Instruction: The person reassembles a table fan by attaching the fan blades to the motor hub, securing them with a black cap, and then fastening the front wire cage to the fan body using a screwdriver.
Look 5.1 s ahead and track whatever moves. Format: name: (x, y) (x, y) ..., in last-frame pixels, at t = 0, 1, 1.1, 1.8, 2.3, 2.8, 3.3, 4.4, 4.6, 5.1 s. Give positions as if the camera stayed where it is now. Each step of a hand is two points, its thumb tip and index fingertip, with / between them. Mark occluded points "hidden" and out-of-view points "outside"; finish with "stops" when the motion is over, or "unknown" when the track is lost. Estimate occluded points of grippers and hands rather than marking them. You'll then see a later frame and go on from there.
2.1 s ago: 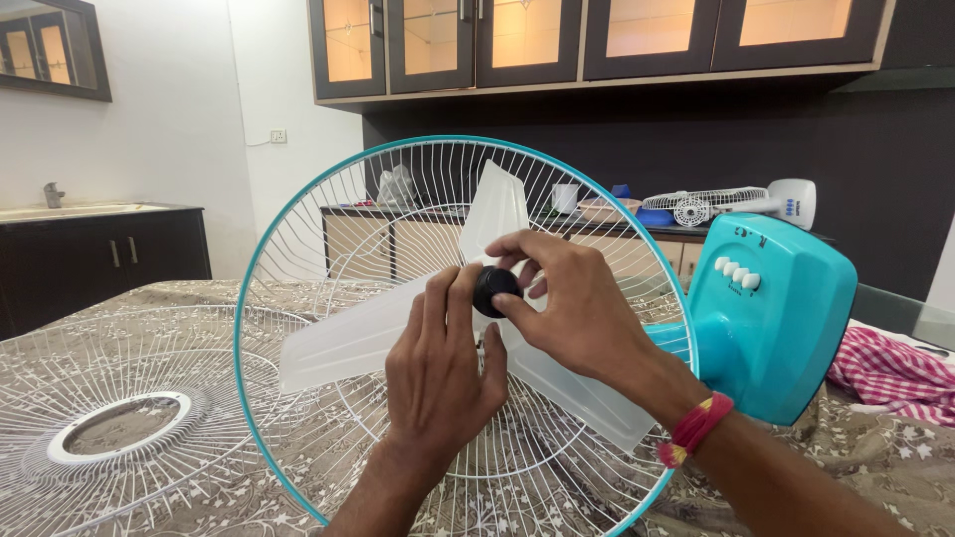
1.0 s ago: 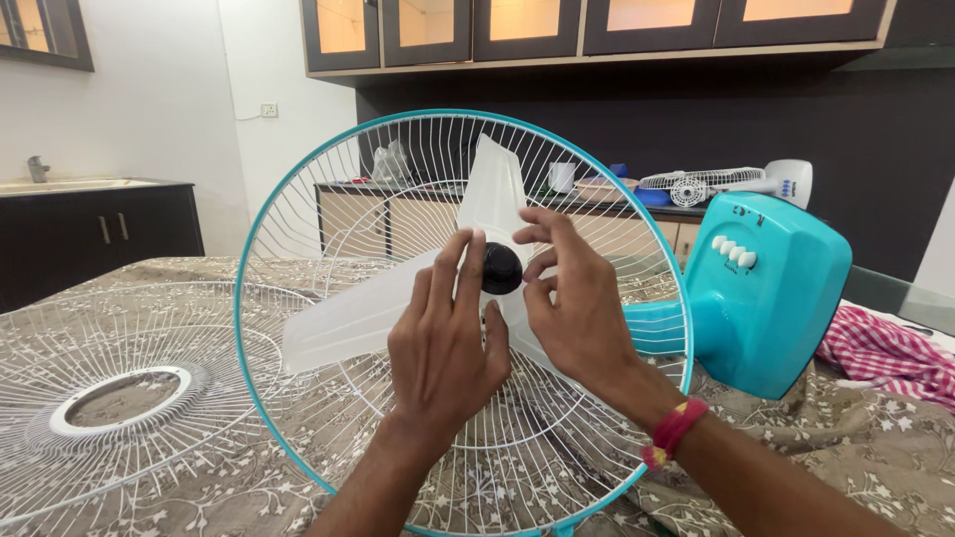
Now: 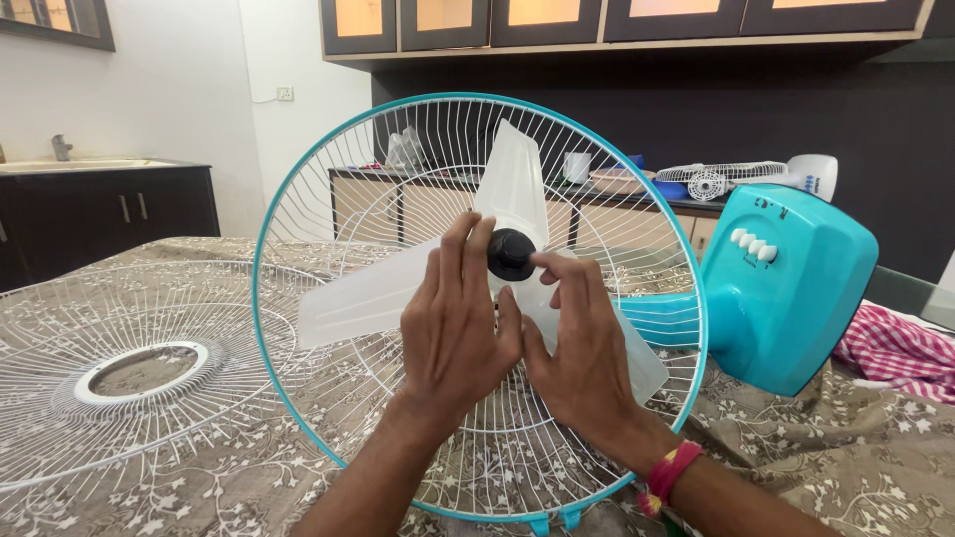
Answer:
left hand: (502, 297)/(482, 228) (503, 297)/(491, 230) (503, 299)/(491, 232) (501, 298)/(490, 235) (501, 299)/(491, 235) (502, 300)/(494, 234) (501, 299)/(497, 228) (502, 305)/(499, 243) (501, 305)/(505, 240) (504, 307)/(507, 248)

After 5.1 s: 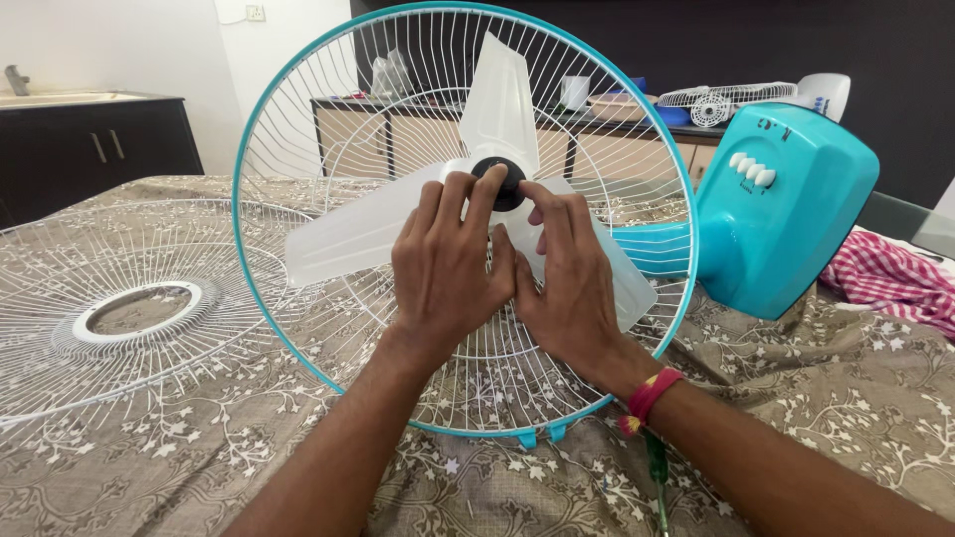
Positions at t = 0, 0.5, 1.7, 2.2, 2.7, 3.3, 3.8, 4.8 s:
left hand: (493, 234)/(495, 170) (498, 237)/(478, 154) (498, 234)/(480, 149) (499, 233)/(480, 169) (500, 235)/(479, 171) (502, 232)/(480, 179) (495, 232)/(480, 170) (570, 305)/(584, 311)
right hand: (517, 254)/(525, 181) (514, 251)/(526, 171) (516, 257)/(529, 183) (515, 258)/(530, 187) (516, 263)/(529, 187) (517, 265)/(530, 182) (500, 211)/(526, 186) (482, 189)/(526, 192)

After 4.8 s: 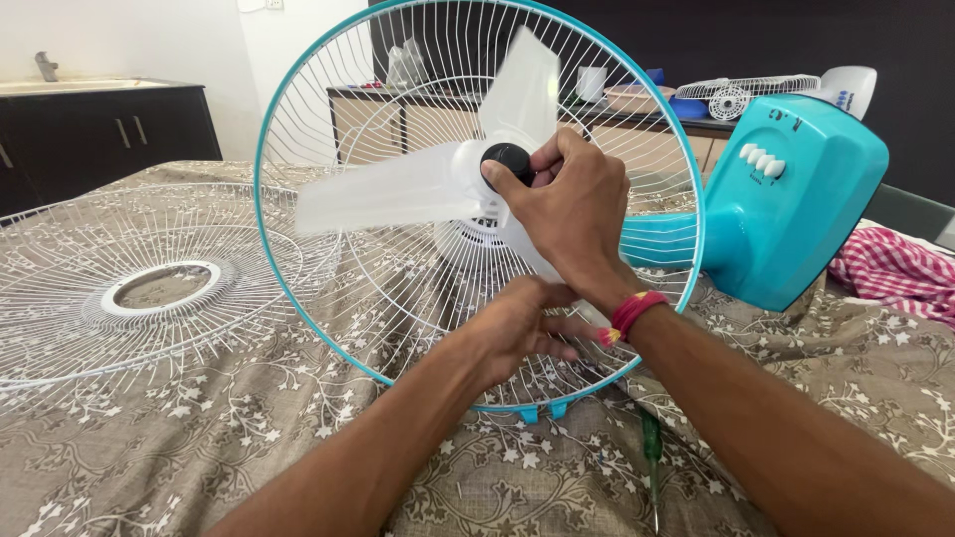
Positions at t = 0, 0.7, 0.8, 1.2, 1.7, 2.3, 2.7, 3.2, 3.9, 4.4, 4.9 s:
left hand: (575, 289)/(588, 295) (530, 262)/(498, 302) (549, 263)/(491, 297) (571, 308)/(446, 207) (499, 279)/(430, 190) (360, 212)/(321, 173) (500, 261)/(494, 257) (557, 291)/(566, 309) (464, 298)/(483, 322) (489, 253)/(439, 244) (458, 286)/(433, 209)
right hand: (491, 172)/(534, 175) (495, 173)/(528, 167) (495, 173)/(528, 168) (494, 178)/(532, 165) (500, 178)/(527, 156) (501, 179)/(523, 149) (499, 177)/(527, 162) (488, 179)/(530, 167) (492, 172)/(528, 172) (489, 174)/(526, 170) (489, 173)/(529, 159)

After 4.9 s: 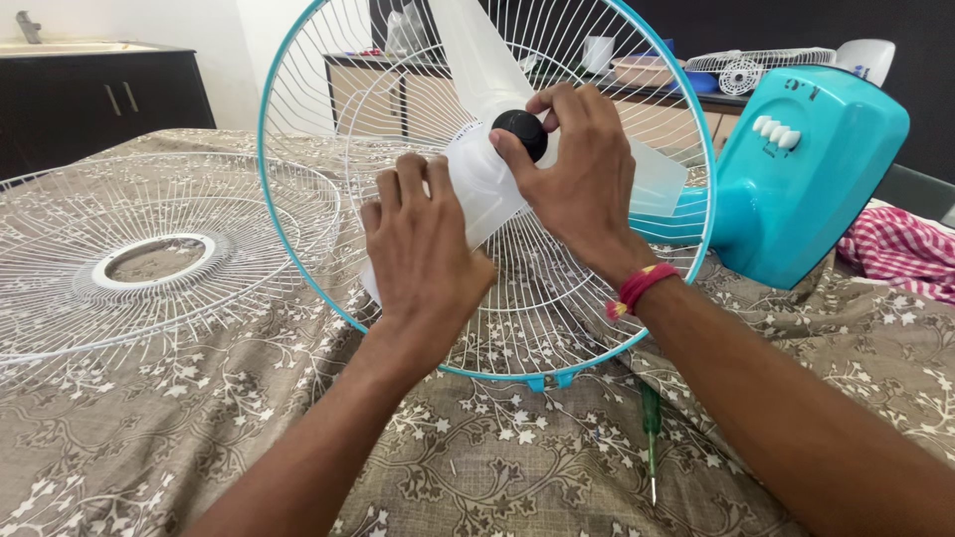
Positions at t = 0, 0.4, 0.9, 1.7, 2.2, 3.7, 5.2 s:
left hand: (460, 257)/(435, 175) (448, 262)/(414, 191) (440, 258)/(414, 185) (369, 121)/(365, 64) (475, 189)/(431, 190) (373, 201)/(320, 120) (565, 297)/(455, 167)
right hand: (494, 138)/(536, 123) (495, 135)/(540, 135) (485, 142)/(540, 139) (489, 138)/(539, 140) (488, 132)/(540, 138) (500, 135)/(543, 140) (489, 128)/(546, 145)

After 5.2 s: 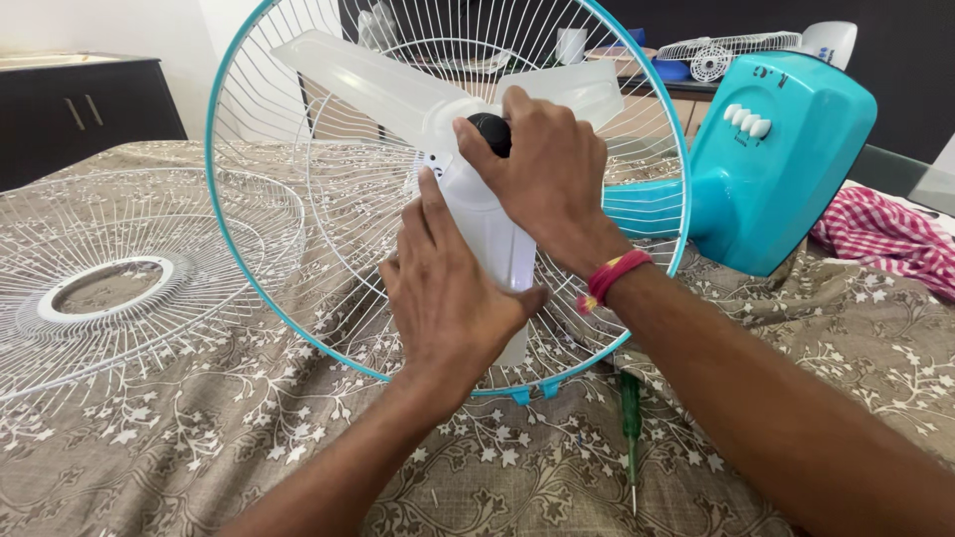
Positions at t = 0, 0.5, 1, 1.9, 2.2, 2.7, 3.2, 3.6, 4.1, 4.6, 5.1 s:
left hand: (541, 300)/(418, 168) (466, 291)/(407, 175) (405, 244)/(373, 137) (517, 287)/(521, 254) (558, 275)/(538, 261) (563, 278)/(499, 251) (499, 289)/(440, 218) (393, 247)/(382, 191) (355, 222)/(341, 171) (504, 251)/(479, 236) (470, 223)/(439, 206)
right hand: (452, 125)/(514, 141) (450, 133)/(517, 154) (448, 138)/(512, 156) (451, 129)/(513, 154) (449, 129)/(513, 150) (449, 129)/(499, 115) (448, 123)/(502, 121) (458, 119)/(511, 131) (464, 146)/(491, 115) (458, 149)/(513, 125) (459, 145)/(501, 120)

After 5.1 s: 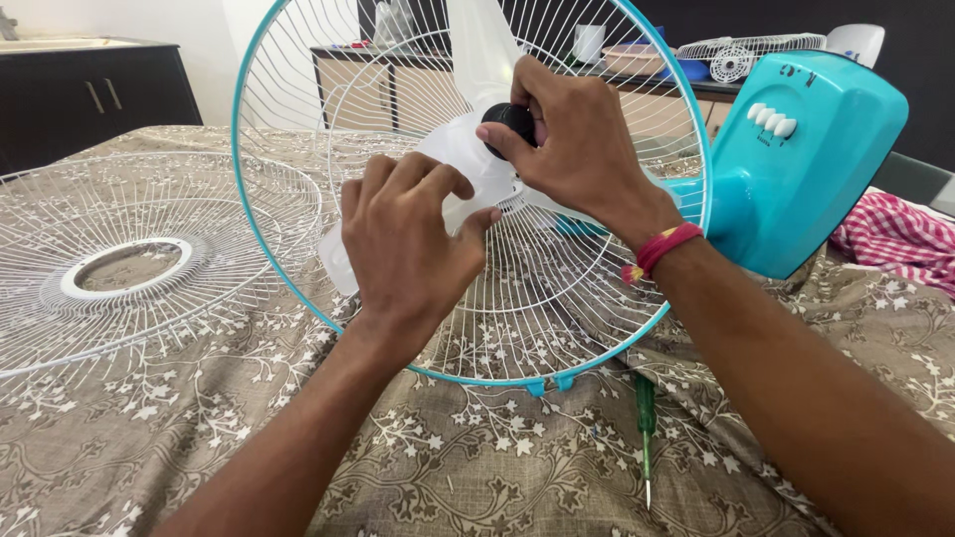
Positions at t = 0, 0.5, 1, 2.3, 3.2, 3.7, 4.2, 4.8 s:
left hand: (492, 215)/(463, 197) (469, 184)/(437, 184) (452, 173)/(419, 186) (487, 216)/(445, 186) (478, 217)/(431, 170) (419, 199)/(422, 183) (409, 198)/(423, 170) (507, 212)/(472, 193)

